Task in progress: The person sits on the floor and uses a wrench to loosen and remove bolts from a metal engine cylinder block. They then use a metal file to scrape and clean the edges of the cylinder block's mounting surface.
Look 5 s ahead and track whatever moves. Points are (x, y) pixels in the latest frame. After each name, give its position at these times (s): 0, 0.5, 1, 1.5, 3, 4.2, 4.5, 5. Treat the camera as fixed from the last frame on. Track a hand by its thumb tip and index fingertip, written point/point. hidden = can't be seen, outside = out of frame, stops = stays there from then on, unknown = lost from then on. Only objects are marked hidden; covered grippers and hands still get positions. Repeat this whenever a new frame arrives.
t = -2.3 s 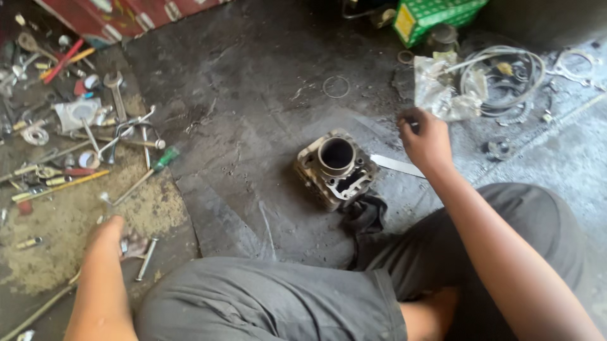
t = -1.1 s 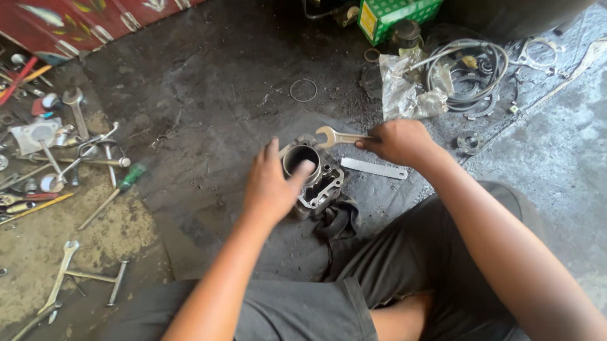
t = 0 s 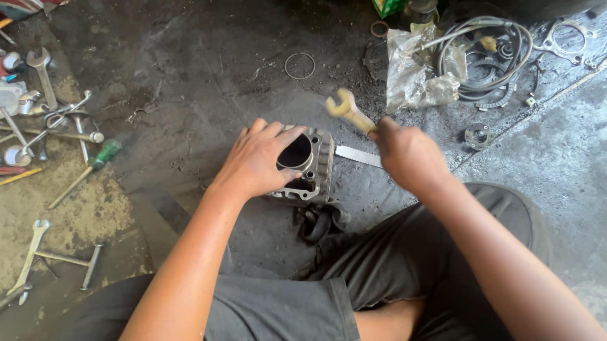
large open-end wrench: (370, 128) (358, 143) (352, 153) (351, 143) (317, 139) (265, 105) (307, 131) (367, 142)
left hand: (296, 179)/(300, 128) (296, 179)/(298, 129) (298, 179)/(300, 129) (298, 181)/(298, 131) (309, 144)/(306, 111) (251, 125)/(256, 135) (298, 139)/(294, 135) (317, 177)/(297, 125)
right hand: (373, 138)/(381, 136) (363, 146)/(371, 143) (362, 152)/(366, 152) (355, 146)/(364, 147) (325, 145)/(339, 135) (385, 90)/(390, 72) (335, 140)/(329, 110) (375, 154)/(383, 155)

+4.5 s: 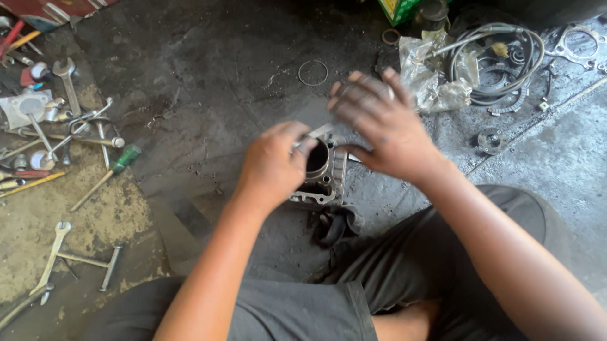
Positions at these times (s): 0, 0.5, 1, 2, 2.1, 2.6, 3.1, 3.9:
large open-end wrench: (321, 131) (378, 142) (372, 138) (374, 135) (360, 160) (372, 134) (368, 126) (250, 99)
left hand: (312, 139)/(308, 135) (329, 177)/(310, 125) (324, 175)/(307, 126) (323, 172)/(305, 124) (323, 173)/(306, 126) (324, 174)/(305, 126) (329, 170)/(302, 112) (249, 122)/(254, 136)
right hand: (348, 140)/(342, 110) (387, 154)/(395, 155) (378, 157)/(380, 156) (372, 145)/(381, 151) (362, 158)/(371, 164) (377, 158)/(382, 158) (371, 140)/(379, 144) (342, 135)/(344, 124)

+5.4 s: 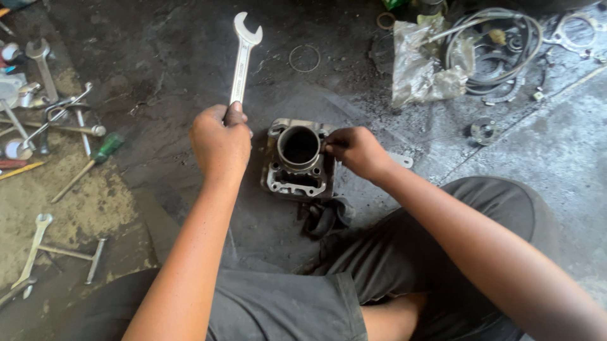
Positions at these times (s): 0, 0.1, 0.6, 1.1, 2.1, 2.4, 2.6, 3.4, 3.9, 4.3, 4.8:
large open-end wrench: (239, 80) (242, 74) (247, 75) (249, 76) (254, 81) (275, 84) (308, 121) (358, 127) (351, 145) (351, 124) (347, 140)
left hand: (238, 104)/(244, 123) (240, 102)/(246, 121) (241, 102)/(246, 120) (244, 104)/(249, 121) (246, 107)/(248, 124) (260, 111)/(257, 120) (296, 129)/(289, 129) (323, 166)/(289, 115) stops
right hand: (328, 149)/(327, 145) (331, 139)/(328, 139) (325, 147)/(331, 135) (329, 130)/(334, 112) (356, 94)/(359, 88) (331, 108)/(340, 59) (330, 132)/(319, 107) (369, 135)/(370, 125) (356, 151)/(358, 146) (364, 132)/(364, 131) (354, 150)/(357, 148)

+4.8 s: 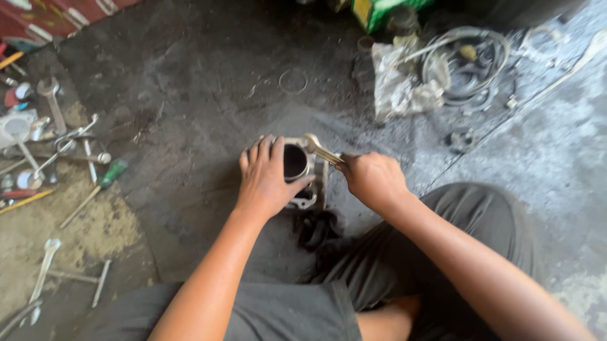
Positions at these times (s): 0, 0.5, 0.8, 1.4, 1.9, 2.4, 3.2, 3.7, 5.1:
large open-end wrench: (335, 159) (338, 159) (338, 150) (333, 166) (336, 148) (342, 137) (369, 111) (339, 177) (329, 163)
metal engine cylinder block: (295, 173) (297, 173) (297, 175) (299, 173) (299, 170) (301, 173) (297, 166) (291, 161) (275, 177)
left hand: (312, 181)/(279, 138) (312, 181)/(281, 139) (311, 181)/(281, 139) (310, 179)/(282, 139) (310, 178)/(281, 138) (315, 171)/(278, 144) (292, 189)/(308, 140) (296, 175)/(297, 129) (290, 183)/(277, 135)
right hand: (342, 168)/(346, 166) (342, 165)/(343, 156) (352, 165)/(350, 156) (340, 177)/(343, 174) (350, 164)/(353, 163) (347, 144)/(352, 146) (365, 112)/(369, 127) (336, 179)/(345, 188) (334, 179)/(326, 140)

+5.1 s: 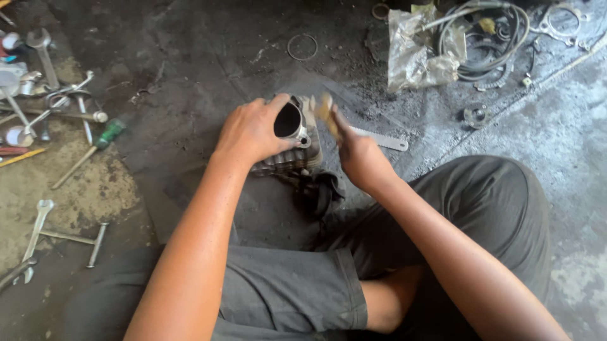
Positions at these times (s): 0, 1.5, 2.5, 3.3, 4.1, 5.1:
large open-end wrench: (337, 128) (343, 111) (342, 127) (350, 108) (341, 133) (345, 108)
metal engine cylinder block: (285, 134) (289, 134) (289, 132) (287, 132) (282, 127) (280, 123)
left hand: (297, 145)/(286, 94) (299, 145)/(296, 99) (299, 140)/(293, 90) (302, 139)/(284, 98) (293, 140)/(287, 93) (304, 130)/(268, 94)
right hand: (341, 145)/(336, 104) (343, 127)/(341, 88) (342, 137)/(335, 103) (346, 119)/(352, 117) (343, 130)/(350, 128) (344, 110)/(354, 114)

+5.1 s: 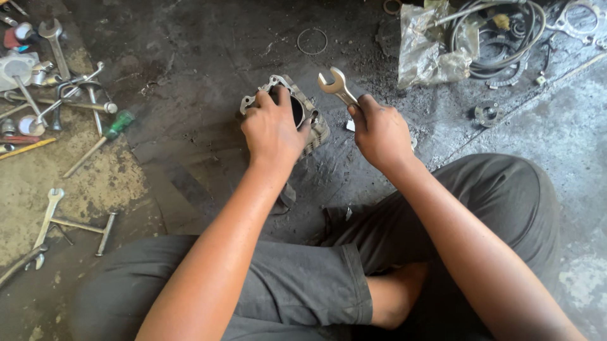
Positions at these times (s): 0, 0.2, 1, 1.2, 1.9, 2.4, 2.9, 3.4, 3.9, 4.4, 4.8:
large open-end wrench: (353, 104) (357, 97) (355, 101) (355, 102) (347, 126) (348, 102) (349, 105) (343, 124) (357, 99) (349, 100) (346, 112)
left hand: (311, 126)/(275, 89) (314, 140)/(277, 83) (311, 122)/(270, 90) (308, 122)/(271, 102) (307, 124)/(273, 94) (305, 124)/(271, 102) (307, 121)/(272, 92) (307, 119)/(264, 82) (304, 123)/(273, 97) (284, 126)/(282, 66) (289, 130)/(285, 72)
right hand: (351, 107)/(361, 110) (356, 103)/(365, 109) (356, 104)/(362, 110) (354, 106)/(362, 112) (348, 125)/(356, 126) (347, 110)/(357, 116) (347, 109)/(359, 115) (338, 121)/(350, 125) (353, 101)/(364, 117) (344, 112)/(352, 119) (344, 112)/(346, 129)

